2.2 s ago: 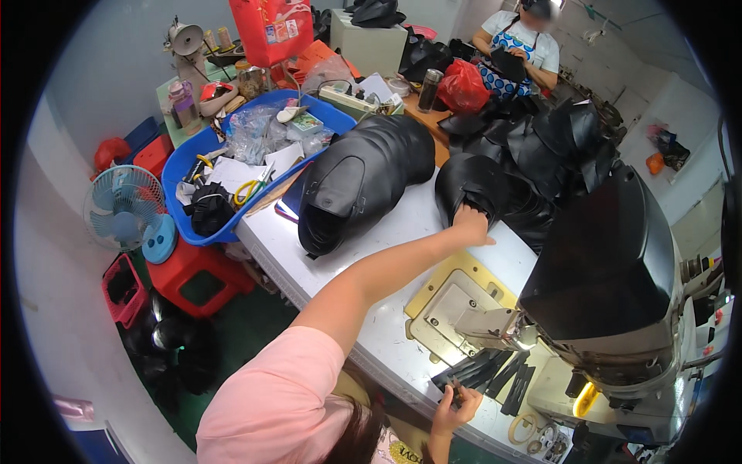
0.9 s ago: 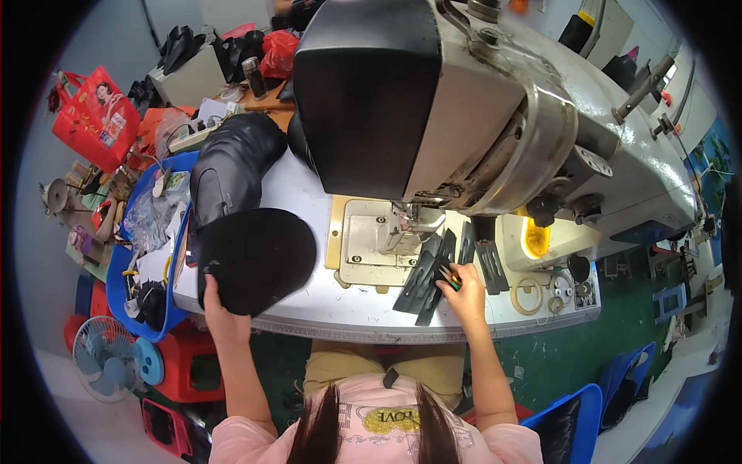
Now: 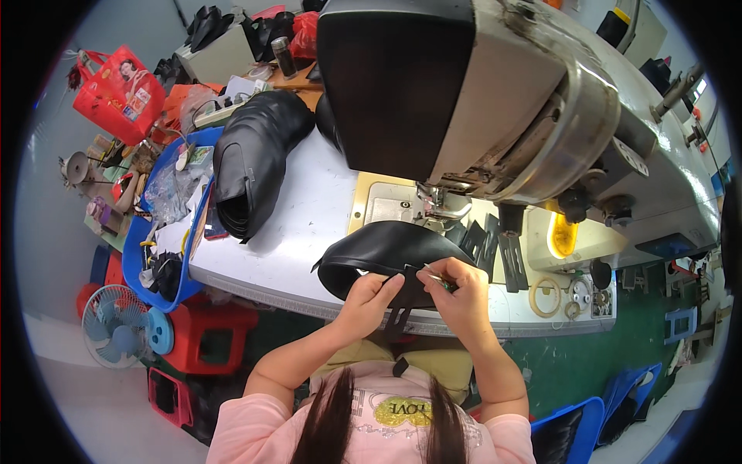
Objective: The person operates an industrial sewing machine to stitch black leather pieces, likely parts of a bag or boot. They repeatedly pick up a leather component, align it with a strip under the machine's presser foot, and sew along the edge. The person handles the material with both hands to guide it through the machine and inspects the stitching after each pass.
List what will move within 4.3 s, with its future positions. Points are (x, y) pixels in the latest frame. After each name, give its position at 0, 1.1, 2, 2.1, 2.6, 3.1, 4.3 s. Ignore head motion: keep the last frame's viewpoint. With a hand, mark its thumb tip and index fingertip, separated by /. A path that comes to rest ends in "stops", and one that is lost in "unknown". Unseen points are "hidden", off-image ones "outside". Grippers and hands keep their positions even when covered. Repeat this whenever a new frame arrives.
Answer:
black leather shoe upper: (392, 252) (396, 253) (412, 266) (407, 263) (401, 258) (408, 247) (409, 248)
black leather strap: (400, 307) (377, 287) (391, 223) (389, 219) (387, 211) (384, 202) (383, 203)
small thread snips: (441, 280) (457, 244) (483, 241) (482, 239) (482, 237) hidden hidden
left hand: (401, 277)/(400, 300) (401, 265)/(400, 257) (428, 210)/(430, 189) (428, 205)/(431, 183) (428, 189)/(432, 169) (431, 181)/(435, 163) (431, 180)/(436, 163)
right hand: (423, 276)/(430, 274) (415, 267)/(418, 245) (459, 233)/(459, 226) (456, 232)/(455, 225) (453, 232)/(456, 225) (692, 271)/(693, 267) (617, 289)/(615, 276)

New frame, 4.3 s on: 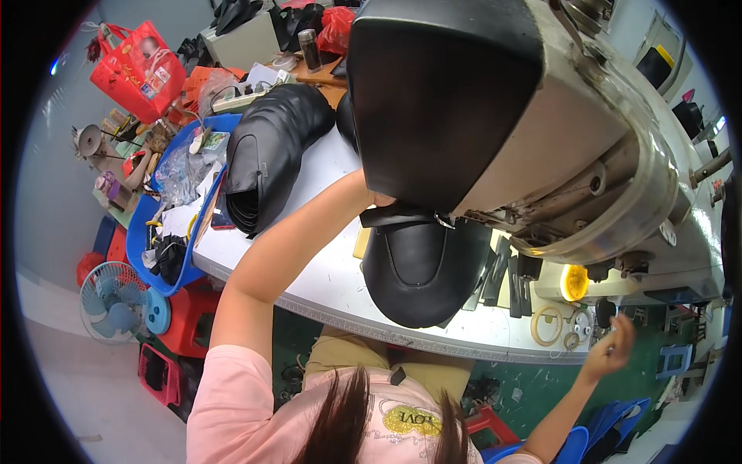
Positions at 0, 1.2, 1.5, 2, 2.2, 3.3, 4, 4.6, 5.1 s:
black leather shoe upper: (421, 264) (420, 269) (434, 270) (371, 266) (370, 267) (390, 268) (399, 284) stops
black leather strap: (400, 216) (403, 222) (409, 230) hidden hidden (376, 309) (384, 330) (390, 327) (392, 327)
small thread snips: hidden hidden hidden (423, 319) (409, 317) (448, 314) (461, 314) (465, 310) (464, 307)
left hand: (452, 199)/(459, 181) (439, 217)/(450, 206) (445, 210)/(451, 192) (378, 299)/(377, 287) (375, 303)/(375, 291) (362, 292)/(380, 286) (387, 331)/(398, 319) (381, 331)/(403, 322) (385, 332)/(405, 324)
right hand: (620, 329)/(620, 316) (711, 301)/(713, 300) (646, 321)/(642, 317) (418, 327)/(422, 319) (403, 323)/(410, 315) (409, 320)/(413, 304) (422, 321)/(423, 304) (425, 320)/(424, 304) (424, 324)/(426, 298)

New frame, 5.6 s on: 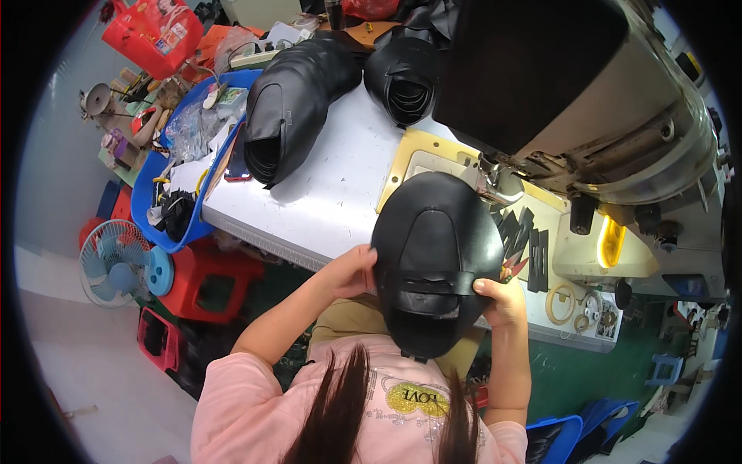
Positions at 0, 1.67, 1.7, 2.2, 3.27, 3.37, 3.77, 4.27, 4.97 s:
black leather shoe upper: (436, 258) (474, 230) (473, 231) (475, 228) (477, 220) (476, 220) (481, 220) stops
black leather strap: (437, 284) (458, 187) (456, 187) (457, 183) hidden hidden hidden hidden hidden
small thread snips: (510, 270) (522, 230) (522, 230) (524, 230) hidden hidden hidden (609, 327) hidden
left hand: (376, 261)/(399, 242) (458, 200)/(472, 190) (458, 200)/(471, 189) (466, 195)/(475, 188) (460, 175)/(467, 177) (459, 178)/(464, 176) (462, 179)/(469, 178) (465, 177)/(468, 176) (471, 195)/(478, 190)
right hand: (474, 287)/(475, 254) (496, 227)/(499, 227) (496, 226)/(498, 226) (498, 224)/(498, 221) unknown

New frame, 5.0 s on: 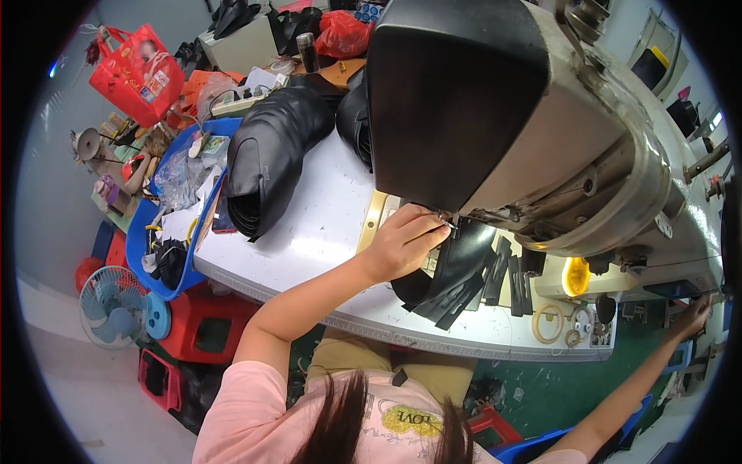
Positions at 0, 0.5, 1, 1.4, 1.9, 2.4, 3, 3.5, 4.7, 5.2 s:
black leather shoe upper: (454, 258) (454, 257) (428, 286) (349, 305) (334, 228) stops
black leather shoe upper: (260, 176) (260, 176) (260, 176) (260, 176) (260, 176) (264, 172) (350, 309) (357, 287) (410, 285) (419, 271)
black leather strap: hidden hidden hidden hidden hidden hidden hidden hidden (415, 343) (407, 297)
small thread snips: hidden hidden (499, 280) (397, 270) (490, 285) (502, 286) (513, 287) (480, 288) (461, 322) (482, 278)
left hand: (440, 236)/(445, 231) (436, 231)/(443, 226) (388, 255)/(396, 245) (361, 280)/(366, 266) (308, 205)/(302, 195) (245, 182)/(247, 180) (313, 321)/(321, 298) (307, 288)/(318, 282) (436, 317)/(435, 318) (422, 291)/(422, 284)
right hand: (706, 300)/(709, 294) (705, 306)/(708, 305) (495, 289)/(501, 265) (394, 278)/(408, 274) (489, 280)/(490, 286) (513, 289)/(515, 294) (505, 284)/(506, 286) (471, 289)/(483, 282) (446, 313)/(456, 312) (445, 295)/(448, 279)

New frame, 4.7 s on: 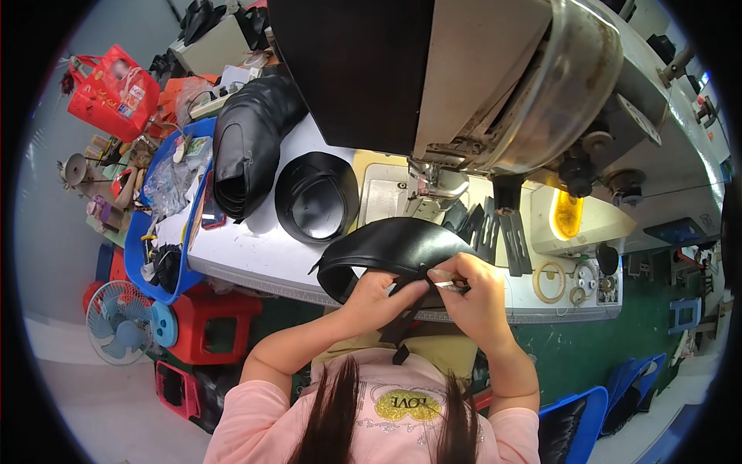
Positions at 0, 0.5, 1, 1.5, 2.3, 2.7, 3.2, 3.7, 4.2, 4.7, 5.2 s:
black leather shoe upper: (394, 251) (402, 236) (413, 250) (406, 249) (403, 236) (404, 229) (407, 231) (407, 236) (408, 243) (416, 235) (389, 242)
black leather strap: (406, 311) (393, 264) (378, 243) (387, 202) (382, 188) (379, 182) (381, 183) (382, 189) (386, 198) (380, 191) hidden
small thread snips: (452, 284) (468, 235) (473, 220) (481, 218) (484, 214) (528, 238) (576, 266) (612, 291) (569, 288) (514, 282) (450, 273)
left hand: (424, 281)/(425, 283) (408, 256)/(408, 250) (406, 221)/(410, 218) (424, 190)/(427, 159) (431, 157)/(433, 138) (423, 142)/(426, 125) (429, 144)/(430, 128) (429, 155)/(433, 141) (424, 188)/(434, 168) (420, 158)/(428, 137) (389, 273)/(394, 253)
right hand: (435, 277)/(445, 275) (431, 257)/(434, 241) (439, 221)/(443, 210) (457, 214)/(455, 209) (460, 205)/(462, 219) (701, 264)/(703, 262) (709, 244)/(709, 246) (612, 277)/(609, 261) (717, 239)/(717, 242) (700, 271)/(699, 266) (450, 277)/(446, 270)

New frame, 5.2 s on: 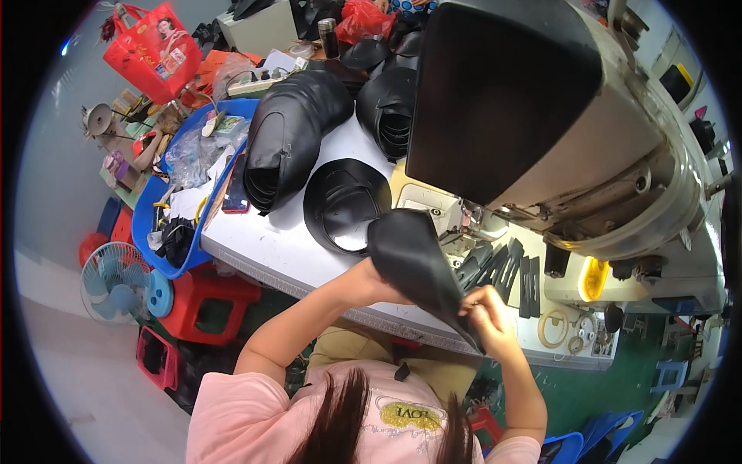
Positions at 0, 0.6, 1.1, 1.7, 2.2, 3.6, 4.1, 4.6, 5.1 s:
black leather shoe upper: (417, 267) (400, 273) (420, 274) (401, 259) (413, 267) (437, 275) (432, 272) (460, 267) (461, 266)
black leather strap: hidden hidden (398, 324) (392, 308) (399, 309) (423, 318) (422, 320) (434, 270) (443, 220)
small thread snips: (468, 306) (489, 304) (506, 286) (463, 316) (474, 303) (490, 294) (487, 287) (509, 269) (509, 262)
left hand: (415, 298)/(423, 279) (378, 298)/(369, 286) (386, 304)/(402, 298) (373, 290)/(387, 273) (378, 292)/(398, 279) (416, 324)/(429, 316) (414, 323)/(429, 313) (433, 243)/(456, 239) (440, 237)/(459, 228)
right hand: (469, 310)/(465, 303) (486, 315)/(489, 297) (486, 285)/(507, 266) (437, 311)/(441, 314) (439, 320)/(447, 279) (449, 308)/(453, 283) (445, 307)/(452, 272) (479, 267)/(490, 275) (490, 257)/(503, 269)

